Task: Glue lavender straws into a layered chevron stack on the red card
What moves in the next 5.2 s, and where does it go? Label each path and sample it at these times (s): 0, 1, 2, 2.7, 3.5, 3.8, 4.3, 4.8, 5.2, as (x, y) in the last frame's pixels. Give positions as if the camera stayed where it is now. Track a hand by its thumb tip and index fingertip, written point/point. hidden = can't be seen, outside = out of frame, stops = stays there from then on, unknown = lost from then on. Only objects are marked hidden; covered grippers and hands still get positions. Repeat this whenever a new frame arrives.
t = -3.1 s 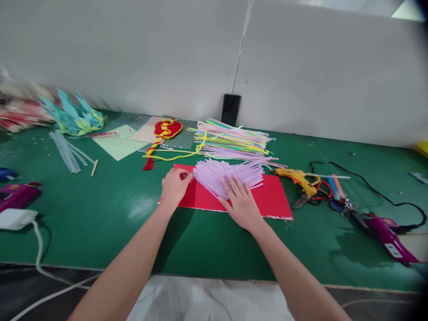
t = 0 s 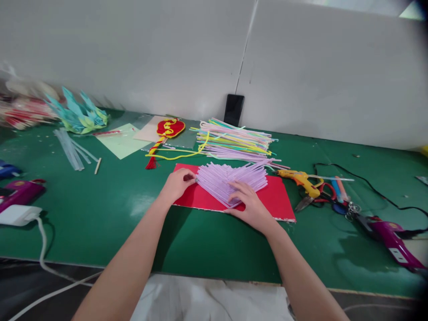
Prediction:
left hand: (196, 180)/(195, 180) (203, 182)/(204, 173) (217, 191)/(215, 174) (223, 196)/(225, 181) (224, 196)/(225, 182) (224, 196)/(226, 182) (228, 200)/(232, 196) (227, 199)/(226, 203) (226, 199)/(225, 202)
right hand: (226, 210)/(229, 204) (228, 203)/(230, 207) (228, 203)/(232, 207) (229, 203)/(230, 207) (234, 204)/(235, 206) (235, 202)/(236, 204) (238, 202)/(237, 205) (235, 202)/(233, 203) (233, 199)/(235, 204)

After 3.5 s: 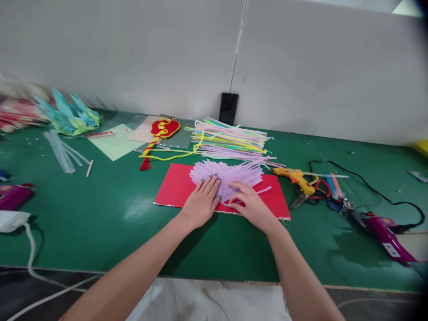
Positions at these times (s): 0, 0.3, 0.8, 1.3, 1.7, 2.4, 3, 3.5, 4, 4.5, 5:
bent lavender straw: (225, 204) (226, 203) (226, 201) (225, 200) (225, 199) (224, 200) (224, 200) (226, 215) (226, 212) (224, 204) (225, 204)
left hand: (219, 196)/(220, 181) (218, 196)/(221, 181) (222, 200)/(227, 196) (222, 199)/(221, 203) (220, 199)/(220, 202) (219, 196)/(218, 200) (219, 195)/(220, 198) (225, 215)/(226, 219) (225, 210)/(225, 213) (215, 195)/(215, 197) (225, 206)/(229, 188)
right hand: (228, 204)/(230, 206) (230, 202)/(231, 204) (233, 201)/(231, 205) (229, 202)/(228, 203) (227, 199)/(229, 204) (228, 198)/(227, 200) (229, 198)/(226, 200) (231, 213)/(227, 215) (233, 207)/(229, 210) (230, 202)/(227, 203) (230, 200)/(228, 201)

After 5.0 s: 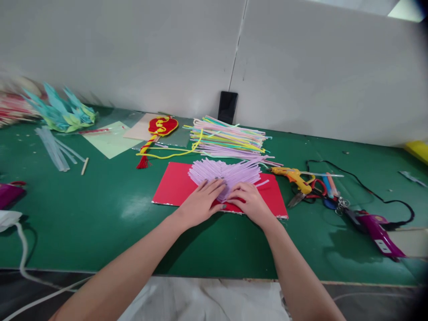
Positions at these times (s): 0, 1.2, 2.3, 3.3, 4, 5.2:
left hand: (223, 205)/(227, 187) (219, 197)/(225, 187) (221, 198)/(227, 185) stops
right hand: (229, 199)/(227, 200) (230, 196)/(232, 198) (249, 183)/(248, 188) (242, 204)/(241, 186) (243, 207)/(239, 191) (300, 174)/(303, 178)

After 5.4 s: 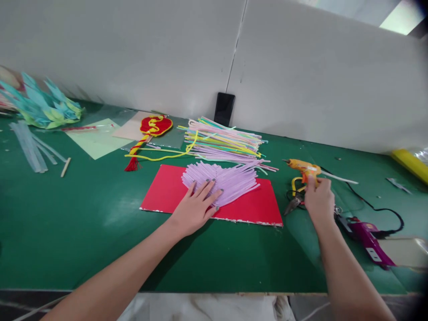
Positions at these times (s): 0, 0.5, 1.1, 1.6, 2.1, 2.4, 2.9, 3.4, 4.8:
yellow hot glue gun: (308, 170) (272, 192) stops
left hand: (217, 207)/(223, 192) (214, 205)/(221, 194) (217, 212)/(220, 206) (215, 212)/(218, 207) (208, 207)/(217, 207) (209, 208)/(218, 207) (213, 210)/(218, 209) (216, 212)/(219, 206) (212, 207)/(220, 204)
right hand: (309, 177)/(312, 181) (264, 203)/(278, 198) stops

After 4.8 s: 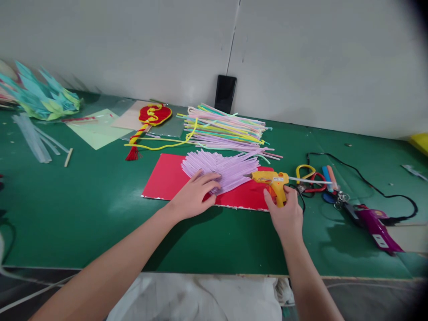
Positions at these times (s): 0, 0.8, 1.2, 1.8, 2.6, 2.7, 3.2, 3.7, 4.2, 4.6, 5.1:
yellow hot glue gun: (276, 180) (276, 180) (268, 183) (262, 184) (250, 187) (250, 187) (249, 187) (250, 187) (252, 192) stops
right hand: (266, 192)/(280, 188) (266, 192)/(280, 188) (261, 194)/(275, 188) (258, 196)/(270, 188) (250, 200)/(258, 193) (250, 200)/(258, 193) (252, 200)/(257, 192) (253, 201)/(258, 193) (253, 206)/(260, 199) (253, 208)/(258, 201) (254, 209)/(259, 202)

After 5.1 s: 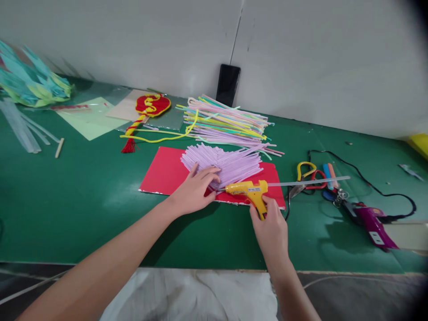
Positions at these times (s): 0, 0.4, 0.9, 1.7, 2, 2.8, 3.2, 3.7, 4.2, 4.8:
yellow hot glue gun: (253, 190) (254, 190) (260, 190) (268, 189) (270, 189) (277, 189) (280, 188) (284, 189) (303, 176) (305, 178)
right hand: (255, 205)/(260, 198) (256, 205)/(260, 198) (260, 205)/(266, 199) (268, 203)/(273, 200) (269, 202)/(274, 199) (275, 202)/(279, 198) (276, 201)/(282, 198) (280, 200)/(287, 200) (294, 182)/(309, 184) (274, 175)/(270, 173)

